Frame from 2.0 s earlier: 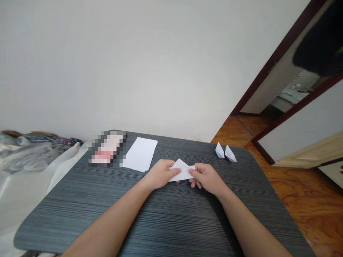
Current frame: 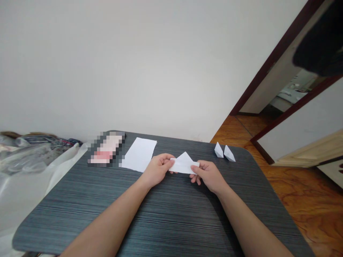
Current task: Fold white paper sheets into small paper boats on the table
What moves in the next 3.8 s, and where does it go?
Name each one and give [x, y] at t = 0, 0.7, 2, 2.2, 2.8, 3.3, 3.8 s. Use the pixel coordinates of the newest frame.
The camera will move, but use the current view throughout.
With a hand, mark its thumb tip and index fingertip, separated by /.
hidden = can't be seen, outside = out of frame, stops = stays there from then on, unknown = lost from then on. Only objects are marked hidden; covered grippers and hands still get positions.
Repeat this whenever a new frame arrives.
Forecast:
folded white paper: [184, 163] [187, 172] [185, 169] [183, 174] [179, 170] stops
left hand: [176, 161]/[177, 160] [180, 169]/[182, 158] [178, 165]/[178, 168] [181, 172]/[180, 175] [178, 167]/[179, 170] [178, 168]/[179, 171] [179, 170]/[179, 174]
right hand: [192, 167]/[193, 173] [194, 168]/[192, 170] [191, 167]/[192, 170] [189, 171]/[189, 174] [196, 166]/[188, 164] [191, 176]/[183, 171] [190, 174]/[185, 176]

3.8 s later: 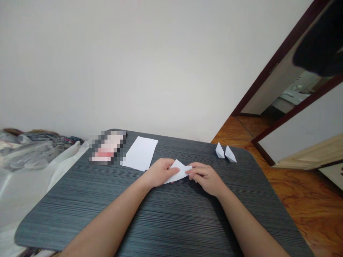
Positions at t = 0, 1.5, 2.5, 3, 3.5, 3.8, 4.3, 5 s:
folded white paper: [180, 171] [184, 161] [184, 160] [180, 168] stops
left hand: [180, 170]/[179, 174] [179, 167]/[179, 171] [176, 161]/[172, 161] [181, 172]/[183, 163] [180, 169]/[180, 169] [180, 170]/[180, 170] stops
right hand: [191, 174]/[185, 176] [196, 163]/[196, 165] [196, 163]/[196, 164] [191, 169]/[191, 172] [193, 166]/[189, 168] [189, 170]/[189, 177] [188, 170]/[188, 177] [187, 173]/[187, 178]

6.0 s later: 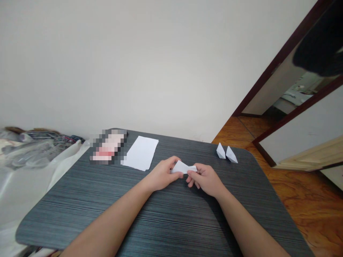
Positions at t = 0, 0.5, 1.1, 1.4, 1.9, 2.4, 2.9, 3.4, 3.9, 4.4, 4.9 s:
left hand: [181, 175]/[183, 168] [180, 172]/[182, 166] [179, 168]/[180, 164] [178, 166]/[179, 163] [177, 165]/[179, 160] [180, 169]/[182, 167] [181, 169]/[181, 166] [180, 170]/[181, 168] [184, 175]/[184, 178] [183, 172]/[183, 176] [183, 170]/[184, 174]
right hand: [188, 172]/[189, 177] [190, 170]/[191, 175] [193, 168]/[194, 173] [193, 168]/[194, 173] [194, 166]/[194, 172] [191, 168]/[191, 176] [193, 167]/[192, 176] [193, 169]/[191, 165] [190, 171]/[190, 177] [191, 170]/[189, 171] [190, 171]/[187, 174]

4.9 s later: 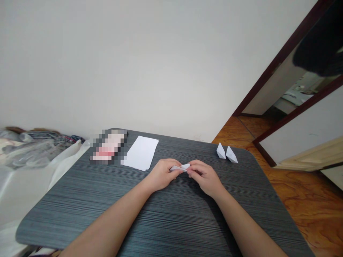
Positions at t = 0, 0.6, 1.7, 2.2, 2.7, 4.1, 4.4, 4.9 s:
folded white paper: [181, 168] [181, 169] [179, 169] [179, 169] [179, 170] [178, 176] stops
left hand: [183, 170]/[184, 174] [184, 171]/[185, 174] [184, 172]/[184, 164] [183, 170]/[183, 171] [182, 170]/[182, 170] [184, 172]/[184, 176] stops
right hand: [190, 171]/[187, 174] [191, 169]/[190, 174] [189, 171]/[187, 175] [189, 171]/[187, 165] [190, 171]/[189, 176] [188, 172]/[185, 172] [188, 173]/[184, 169] [190, 173]/[183, 174]

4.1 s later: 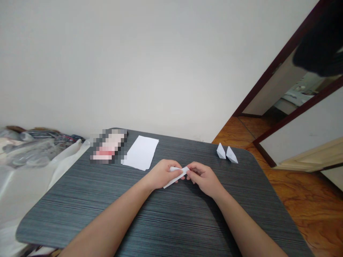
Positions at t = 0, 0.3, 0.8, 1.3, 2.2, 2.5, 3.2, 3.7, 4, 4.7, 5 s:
folded white paper: [178, 176] [178, 176] [177, 177] [175, 177] [175, 179] [175, 179] [179, 171] [180, 185] [188, 196] [183, 159] [184, 161]
left hand: [183, 171]/[184, 176] [183, 171]/[184, 175] [184, 171]/[184, 176] [183, 171]/[183, 175] [183, 172]/[184, 177] [182, 173]/[184, 177] [182, 171]/[183, 176] [184, 174]/[190, 170] [186, 179]/[188, 179] [176, 162]/[178, 164] [176, 162]/[178, 166]
right hand: [188, 172]/[185, 172] [188, 173]/[184, 168] [189, 173]/[183, 174] [190, 174]/[183, 178] [188, 174]/[186, 181] [187, 174]/[185, 181] [189, 172]/[188, 177] [188, 174]/[189, 180] [185, 178]/[186, 182] [197, 163]/[195, 158] [197, 164]/[195, 160]

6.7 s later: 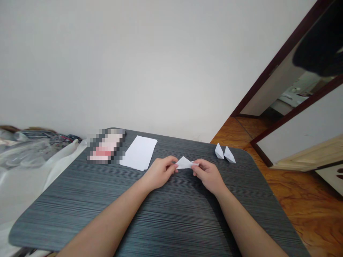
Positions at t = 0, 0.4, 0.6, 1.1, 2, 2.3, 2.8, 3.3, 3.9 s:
folded white paper: [184, 163] [180, 170] [180, 169] [180, 168] [180, 166] [180, 167] stops
left hand: [177, 165]/[180, 166] [182, 174]/[184, 176] [182, 171]/[182, 178] [182, 171]/[182, 177] [181, 167]/[182, 173] [183, 168]/[180, 178] [183, 170]/[182, 175] stops
right hand: [193, 166]/[191, 168] [188, 172]/[186, 175] [188, 171]/[185, 173] [189, 169]/[187, 173] [190, 170]/[184, 167] [189, 170]/[185, 171] [190, 169]/[188, 175] [192, 167]/[187, 168] [187, 171]/[186, 171]

